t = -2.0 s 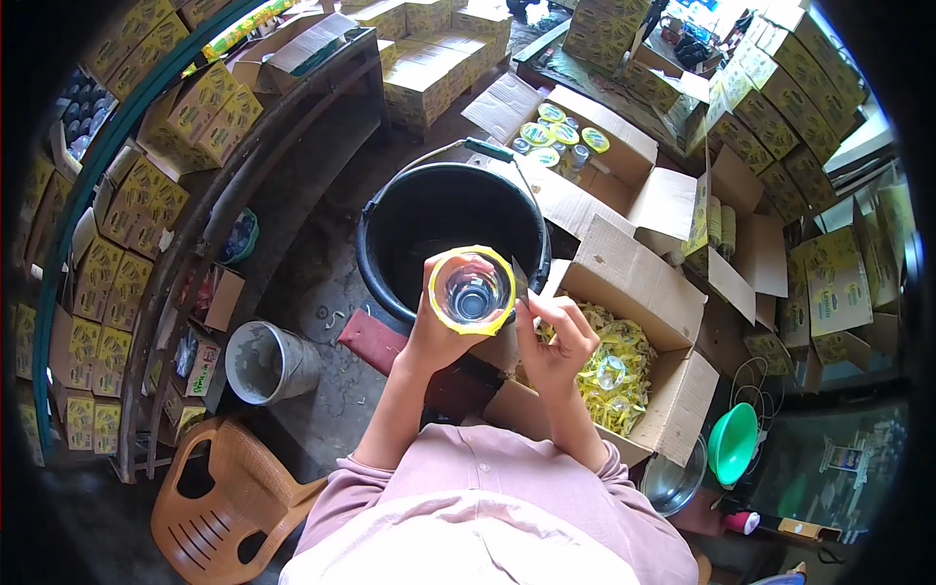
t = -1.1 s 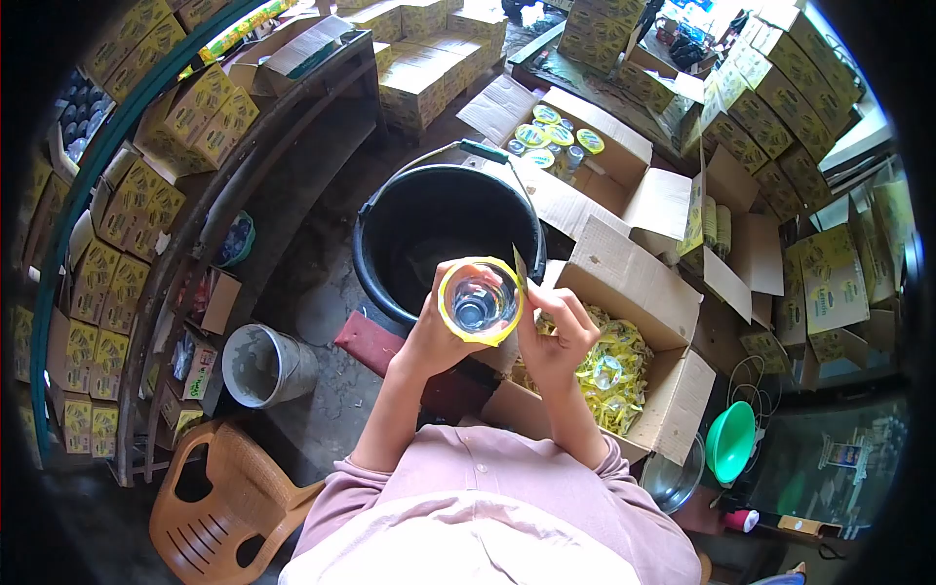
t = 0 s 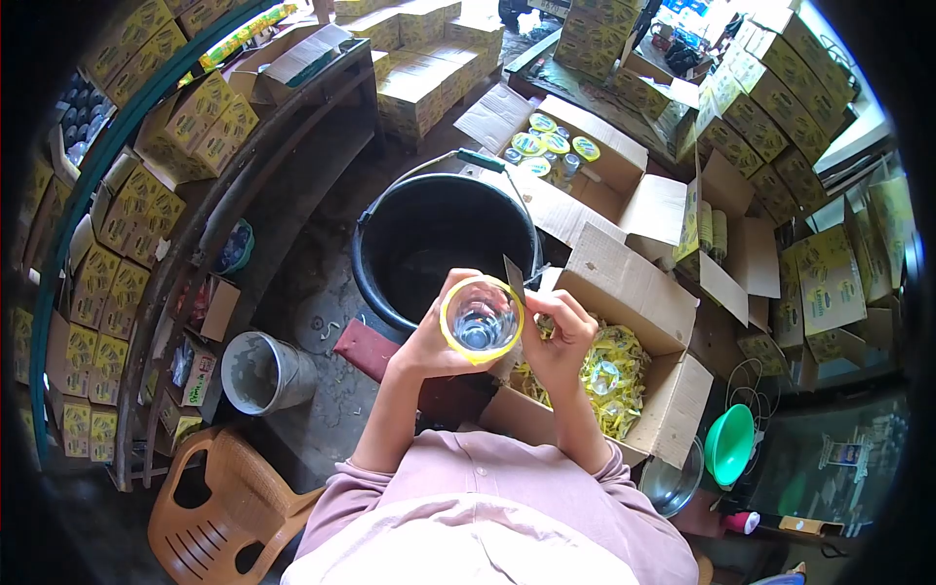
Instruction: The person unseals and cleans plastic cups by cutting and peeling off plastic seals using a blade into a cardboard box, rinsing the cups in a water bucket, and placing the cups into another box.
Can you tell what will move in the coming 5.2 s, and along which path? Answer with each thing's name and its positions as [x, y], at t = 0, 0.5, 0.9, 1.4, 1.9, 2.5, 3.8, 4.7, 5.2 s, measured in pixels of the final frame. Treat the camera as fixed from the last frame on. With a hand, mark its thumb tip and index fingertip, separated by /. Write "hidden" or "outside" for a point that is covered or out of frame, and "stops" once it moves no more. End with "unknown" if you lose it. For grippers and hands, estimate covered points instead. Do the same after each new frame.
clear plastic cup with yellow rim: [481, 319] [477, 313] [481, 319] [475, 293] [475, 292] [481, 297] [498, 315] [545, 338] [552, 365]
small metal blade: [515, 278] [520, 286] [519, 289] [523, 292] [525, 298] [534, 279] [538, 282] [592, 335] [599, 355]
left hand: [505, 358]/[496, 287] [503, 347]/[486, 280] [501, 356]/[491, 283] [498, 323]/[479, 262] [506, 316]/[471, 262] [510, 322]/[476, 272] [514, 345]/[506, 289] [561, 375]/[552, 308] [562, 398]/[567, 347]
right hand: [520, 306]/[523, 296] [522, 311]/[526, 303] [524, 312]/[528, 302] [523, 311]/[529, 302] [522, 316]/[530, 318] [527, 303]/[535, 300] [538, 305]/[544, 296] [583, 356]/[595, 353] [592, 371]/[600, 371]

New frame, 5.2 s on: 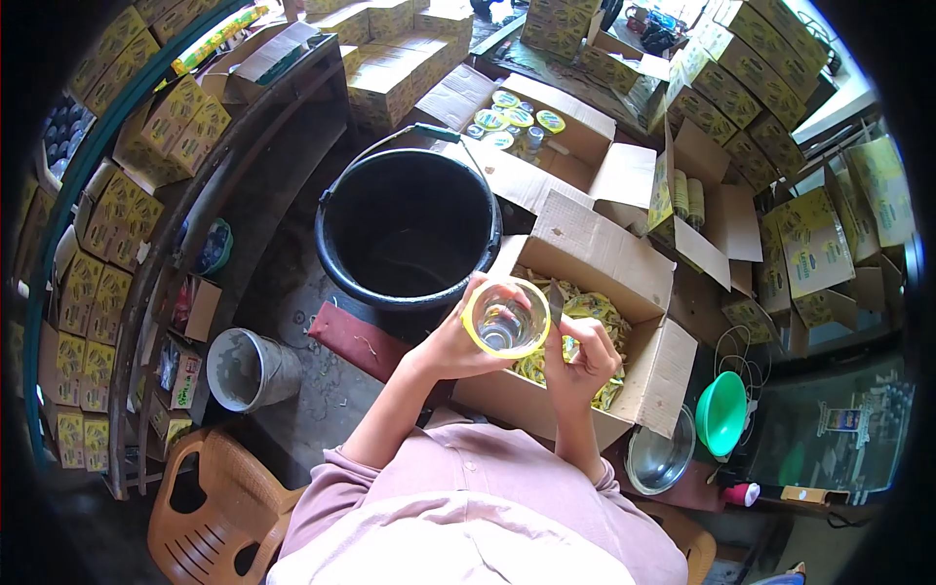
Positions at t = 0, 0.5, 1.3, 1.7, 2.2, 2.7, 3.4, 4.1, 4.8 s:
clear plastic cup with yellow rim: [506, 317] [524, 339] [524, 320] [523, 322] [530, 332] [526, 321] [528, 314] [544, 289] [545, 295]
small metal blade: [556, 304] [569, 316] [569, 321] [568, 318] [573, 308] [574, 316] [588, 317] [582, 300] [597, 298]
left hand: [521, 354]/[518, 296] [534, 376]/[539, 327] [539, 361]/[533, 295] [540, 359]/[536, 301] [539, 369]/[545, 312] [538, 360]/[541, 300] [542, 346]/[546, 291] [562, 322]/[546, 268] [556, 327]/[551, 275]
right hand: [550, 323]/[558, 321] [564, 332]/[572, 331] [561, 337]/[570, 335] [561, 334]/[569, 333] [569, 332]/[576, 325] [561, 338]/[572, 333] [571, 340]/[581, 338] [572, 318]/[580, 314] [582, 319]/[590, 317]

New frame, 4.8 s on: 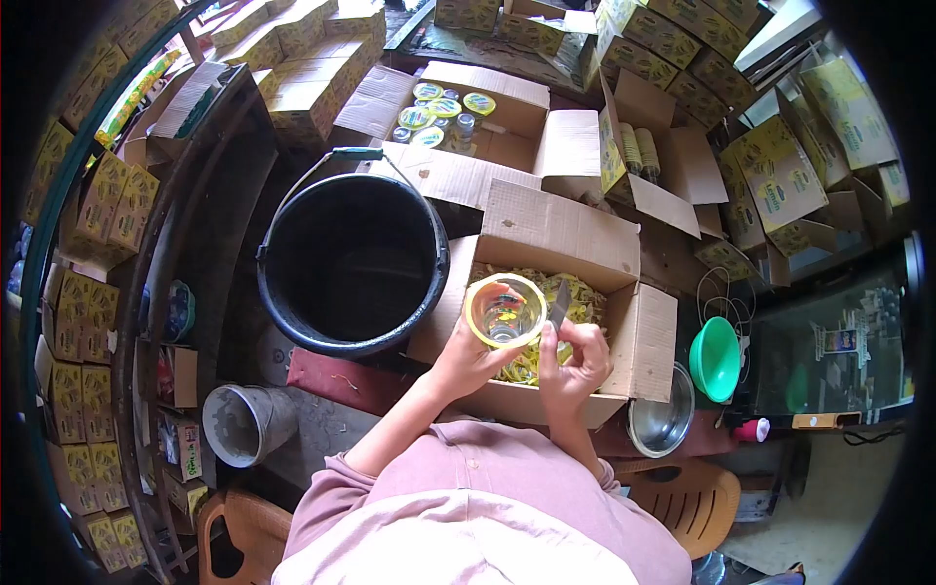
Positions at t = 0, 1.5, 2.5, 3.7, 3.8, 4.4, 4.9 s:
clear plastic cup with yellow rim: [505, 312] [519, 332] [525, 344] [533, 353] [528, 349] [533, 349] [526, 339]
small metal blade: [560, 306] [575, 323] [574, 335] [570, 329] [568, 335] [570, 324] [571, 326]
left hand: [524, 342]/[506, 290] [537, 363]/[522, 310] [544, 376]/[533, 318] [545, 385]/[547, 333] [540, 383]/[544, 329] [549, 382]/[546, 327] [549, 373]/[534, 314]
right hand: [549, 331]/[557, 328] [567, 344]/[575, 345] [567, 355]/[576, 354] [567, 349]/[574, 347] stops

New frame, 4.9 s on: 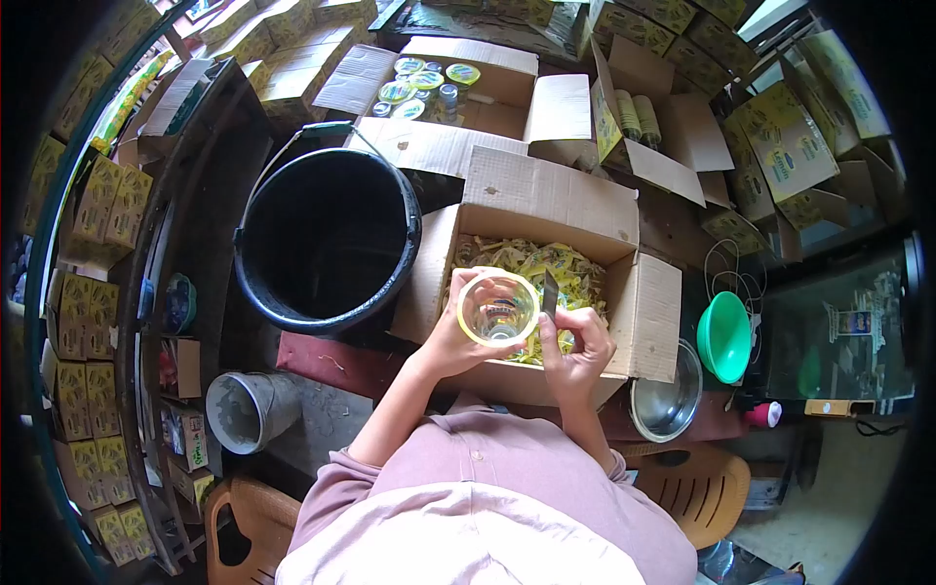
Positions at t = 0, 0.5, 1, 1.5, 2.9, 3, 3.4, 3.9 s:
left hand: [525, 347]/[506, 281] [524, 346]/[512, 286] [518, 358]/[522, 294] [528, 350]/[506, 283] [522, 346]/[513, 283] [522, 356]/[519, 291] [514, 359]/[523, 302] [528, 342]/[508, 282]

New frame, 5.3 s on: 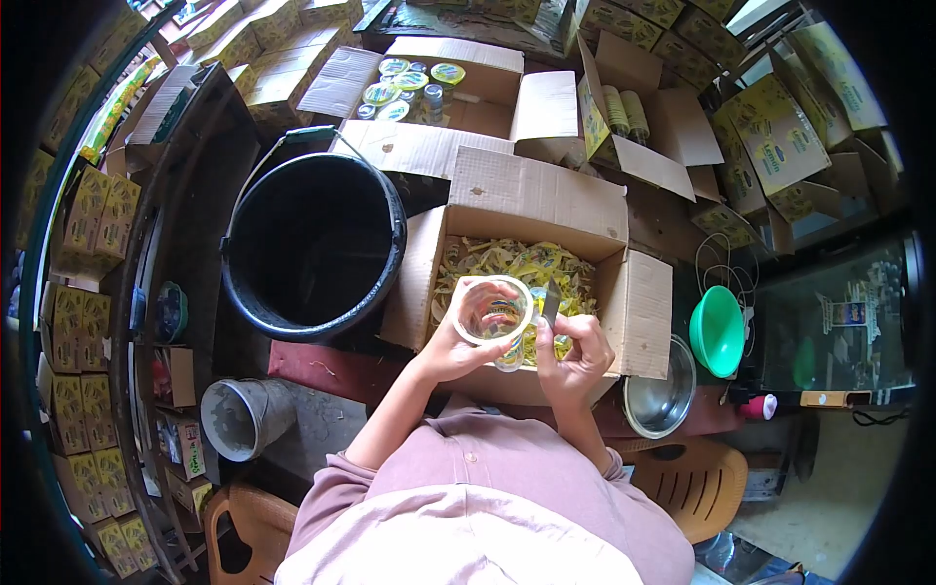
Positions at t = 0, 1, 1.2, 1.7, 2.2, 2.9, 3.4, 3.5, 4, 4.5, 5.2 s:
clear plastic cup with yellow rim: [493, 316] [476, 308] [476, 314] [479, 316] [471, 311] [467, 296] [485, 330] [489, 334] [502, 355] [504, 340] [487, 326]
small metal blade: [550, 303] [540, 305] [532, 314] [534, 303] [519, 286] [510, 282] [539, 322] [539, 332] [548, 337] [543, 320] [554, 318]
left hand: [511, 347]/[497, 284] [488, 354]/[487, 275] [488, 357]/[488, 280] [479, 360]/[491, 288] [465, 352]/[484, 287] [458, 338]/[482, 278] [501, 372]/[506, 307] [505, 375]/[510, 312] [512, 396]/[525, 338] [508, 381]/[524, 321] [507, 365]/[509, 302]
right hand: [543, 324]/[553, 324] [528, 332]/[538, 332] [521, 340]/[530, 338] [528, 333]/[536, 332] [517, 315]/[522, 310] [511, 307]/[514, 296] [536, 348]/[543, 343] [538, 356]/[545, 352] [548, 362]/[555, 355] [548, 343]/[555, 334] [574, 330]/[574, 325]

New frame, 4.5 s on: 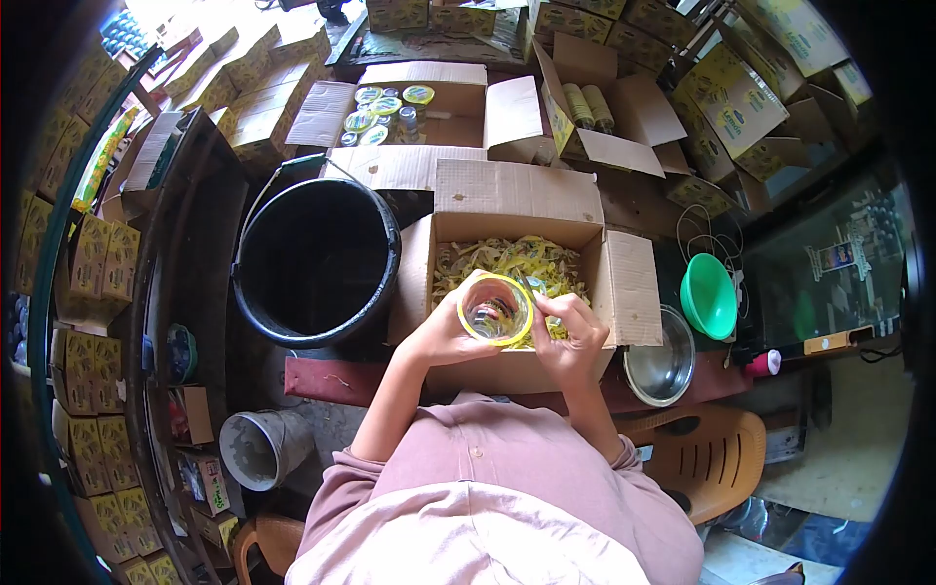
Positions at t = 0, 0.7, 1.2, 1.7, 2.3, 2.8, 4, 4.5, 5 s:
clear plastic cup with yellow rim: [496, 312] [479, 301] [467, 279] [473, 287] [330, 259] [316, 262] stops
small metal blade: [526, 288] [537, 287] [556, 273] [569, 273] [635, 310] [676, 351] [657, 359] [679, 362] [700, 352]
left hand: [504, 348]/[510, 293] [501, 333]/[495, 278] [479, 311]/[461, 254] [492, 312]/[448, 259] [297, 273]/[317, 249] [292, 275]/[310, 251] stops
right hand: [535, 308]/[538, 298] [556, 295]/[555, 289] [556, 292]/[559, 285] [568, 291]/[572, 284] [631, 319]/[633, 315] [671, 350]/[678, 351] [663, 358]/[666, 354] [675, 366]/[681, 356] [695, 356]/[709, 354]

